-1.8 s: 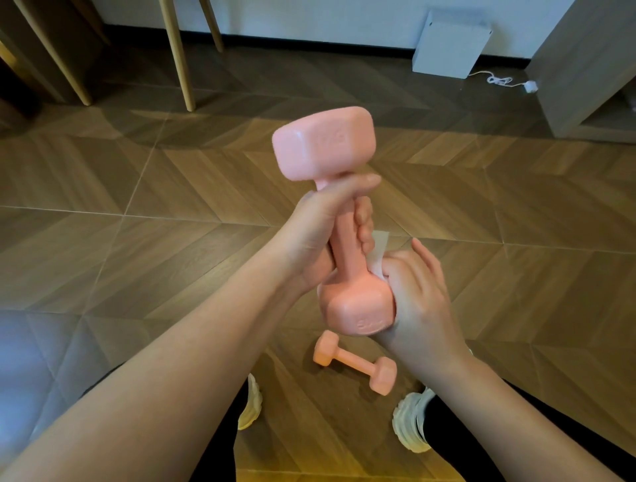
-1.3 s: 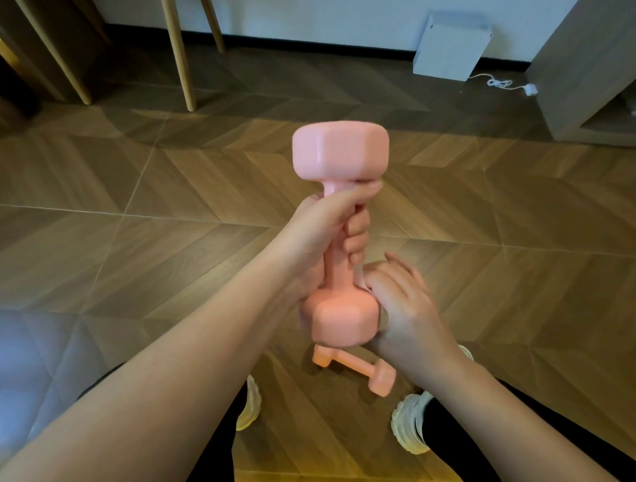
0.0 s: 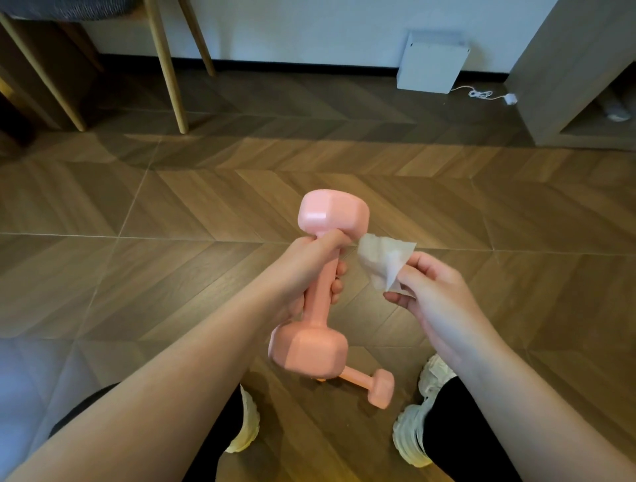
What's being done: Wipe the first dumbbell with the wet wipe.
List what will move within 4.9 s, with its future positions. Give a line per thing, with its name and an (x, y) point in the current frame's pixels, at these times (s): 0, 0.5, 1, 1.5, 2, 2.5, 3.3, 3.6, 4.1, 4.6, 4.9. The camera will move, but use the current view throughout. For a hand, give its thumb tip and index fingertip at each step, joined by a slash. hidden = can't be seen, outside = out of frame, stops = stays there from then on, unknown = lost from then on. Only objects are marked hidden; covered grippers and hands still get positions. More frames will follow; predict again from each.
pink dumbbell: (321, 281) (318, 273) (325, 279) (355, 262) (409, 216) (420, 211) (419, 223) (418, 227) (426, 224) (427, 211) (431, 209)
white wet wipe: (385, 260) (399, 248) (347, 302) (365, 267) (430, 217) (458, 210) (452, 226) (448, 229) (454, 227) (404, 237) (417, 227)
left hand: (352, 244)/(343, 255) (347, 274)/(340, 263) (340, 247)/(346, 248) (359, 239)/(357, 256) (376, 247)/(361, 228) (380, 253)/(360, 214) (394, 268)/(364, 193) (383, 256)/(365, 218) (377, 221)/(391, 242) (375, 232)/(394, 238) (376, 232)/(384, 234)
right hand: (391, 276)/(377, 267) (396, 269)/(386, 261) (335, 313)/(334, 312) (355, 261)/(337, 266) (419, 199)/(414, 188) (454, 186)/(446, 169) (449, 201)/(436, 194) (447, 201)/(429, 200) (465, 199)/(442, 199) (386, 226)/(382, 223) (419, 212)/(410, 203)

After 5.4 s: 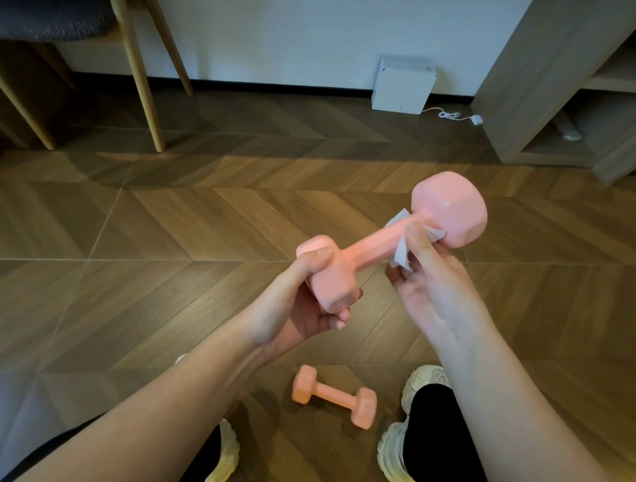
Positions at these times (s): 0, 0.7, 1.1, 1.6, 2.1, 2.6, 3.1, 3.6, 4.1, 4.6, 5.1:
pink dumbbell: (386, 242) (385, 238) (387, 241) (385, 234) (373, 225) (390, 243) (391, 241) (392, 242) (389, 249) (388, 245) (386, 251)
white wet wipe: (409, 241) (406, 244) (373, 255) (400, 242) (392, 234) (411, 244) (387, 256) (388, 256) (419, 247) (412, 244) (414, 243)
left hand: (336, 256)/(358, 265) (332, 251)/(361, 262) (345, 260)/(347, 261) (339, 251)/(358, 260) (324, 242)/(353, 250) (347, 269)/(345, 258) (355, 281)/(337, 246) (362, 293)/(335, 245) (359, 308)/(336, 236) (354, 307)/(333, 228) (345, 263)/(351, 274)
right hand: (406, 226)/(403, 218) (400, 236)/(391, 222) (383, 244)/(372, 235) (423, 222)/(401, 217) (399, 231)/(384, 217) (419, 226)/(405, 223) (375, 242)/(361, 242) (374, 249)/(361, 244) (408, 236)/(394, 229) (421, 227)/(405, 224) (399, 237)/(386, 228)

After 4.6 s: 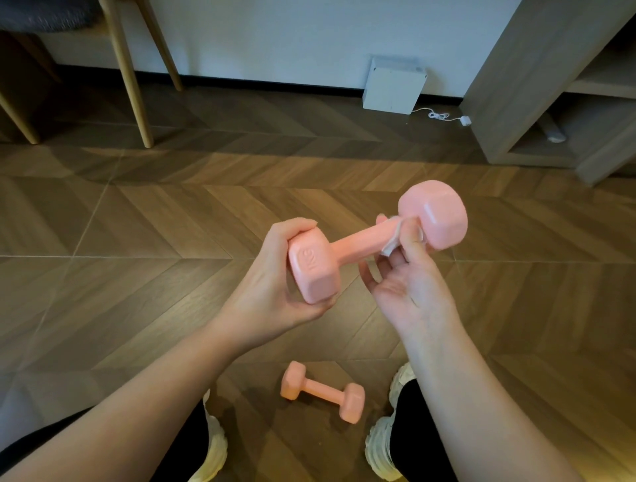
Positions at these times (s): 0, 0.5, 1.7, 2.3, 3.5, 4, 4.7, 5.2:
pink dumbbell: (373, 240) (370, 245) (370, 239) (367, 234) (351, 228) (365, 228) (355, 233) (351, 232)
white wet wipe: (396, 238) (398, 238) (396, 232) (360, 255) (381, 218) (358, 248) (389, 229) (381, 240)
left hand: (338, 300)/(318, 222) (330, 256)/(336, 268) (341, 280)/(310, 226) (314, 236)/(331, 256) (302, 245)/(299, 244) (319, 252)/(312, 248) (311, 250)/(306, 249) (306, 248)/(308, 251)
right hand: (404, 221)/(390, 219) (382, 231)/(371, 223) (399, 216)/(395, 214) (330, 248)/(328, 251) (392, 233)/(376, 209) (341, 245)/(330, 244) (370, 217)/(376, 221) (370, 220)/(369, 225)

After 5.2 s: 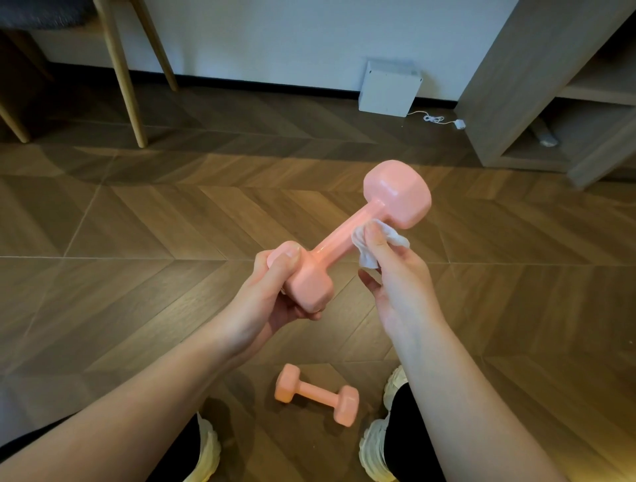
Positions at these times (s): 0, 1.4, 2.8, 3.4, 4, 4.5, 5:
pink dumbbell: (346, 236) (336, 226) (341, 236) (346, 251) (350, 260) (355, 248) (351, 243)
white wet wipe: (376, 244) (349, 257) (338, 254) (376, 242) (376, 254) (354, 257) (351, 246)
left hand: (300, 251)/(302, 254) (286, 244)/(292, 251) (294, 257)/(293, 256) (307, 268)/(296, 259) (318, 286)/(297, 255) (294, 238)/(325, 272) (326, 287)/(299, 237)
right hand: (365, 224)/(363, 228) (339, 247)/(332, 255) (334, 246)/(333, 240) (372, 224)/(367, 232) (378, 230)/(368, 236) (334, 254)/(323, 254) (341, 242)/(330, 237)

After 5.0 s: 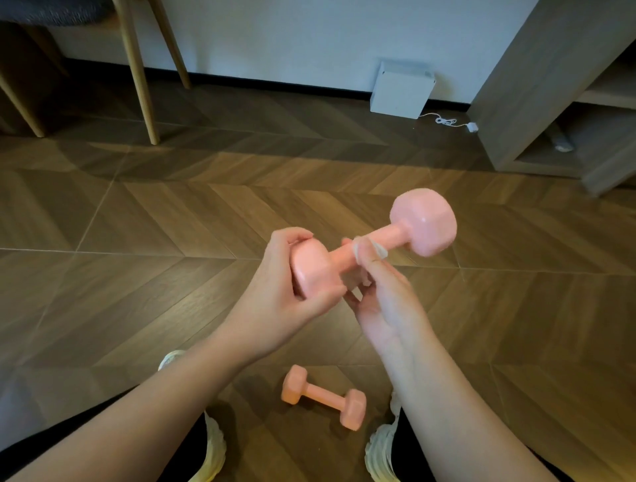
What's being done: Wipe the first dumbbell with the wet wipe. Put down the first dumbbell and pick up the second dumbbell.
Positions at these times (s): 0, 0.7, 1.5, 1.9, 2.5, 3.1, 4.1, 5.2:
pink dumbbell: (370, 247) (372, 251) (386, 238) (382, 247) (376, 247) (383, 238) (307, 302) (288, 303)
white wet wipe: (370, 250) (398, 243) (372, 257) (387, 251) (399, 245) (374, 250) (317, 308) (350, 323)
left hand: (344, 292)/(317, 240) (324, 251)/(333, 273) (330, 239)/(357, 259) (349, 308)/(332, 233) (348, 314)/(335, 244) (354, 292)/(324, 234) (316, 274)/(311, 294) (293, 289)/(285, 292)
right hand: (359, 246)/(348, 241) (388, 233)/(378, 224) (350, 256)/(340, 240) (379, 238)/(367, 230) (386, 232)/(376, 222) (358, 247)/(345, 235) (293, 316)/(298, 330) (346, 320)/(345, 325)

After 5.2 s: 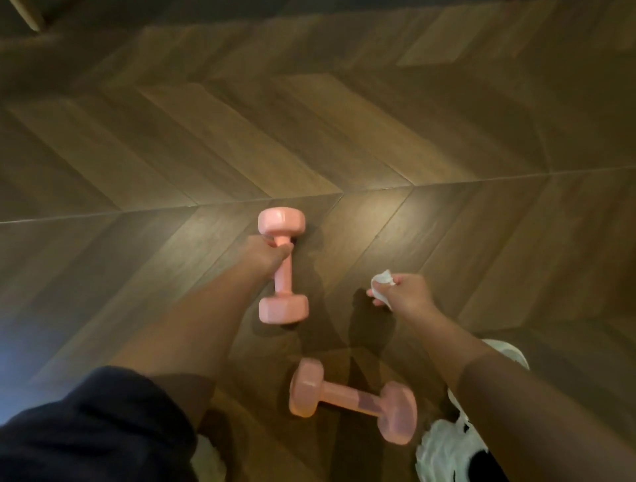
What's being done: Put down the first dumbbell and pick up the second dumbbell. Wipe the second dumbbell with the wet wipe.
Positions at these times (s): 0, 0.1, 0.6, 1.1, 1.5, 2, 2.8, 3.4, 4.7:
pink dumbbell: (283, 266) (285, 266) (293, 265) (292, 283) stops
pink dumbbell: (352, 400) (352, 400) (352, 400) (352, 400) (349, 395) (330, 405) hidden hidden hidden
white wet wipe: (383, 285) (380, 285) (376, 295) (398, 330) (395, 333) (397, 312) hidden hidden hidden
left hand: (290, 243)/(279, 247) (291, 242)/(283, 249) (300, 245)/(286, 253) (320, 359)/(329, 377) (348, 382)/(342, 390) (351, 363)/(347, 382) unknown
right hand: (376, 283)/(374, 288) (372, 285)/(373, 286) (371, 293)/(372, 293) (393, 343)/(394, 343) (392, 341)/(394, 347) (396, 319)/(411, 344) unknown

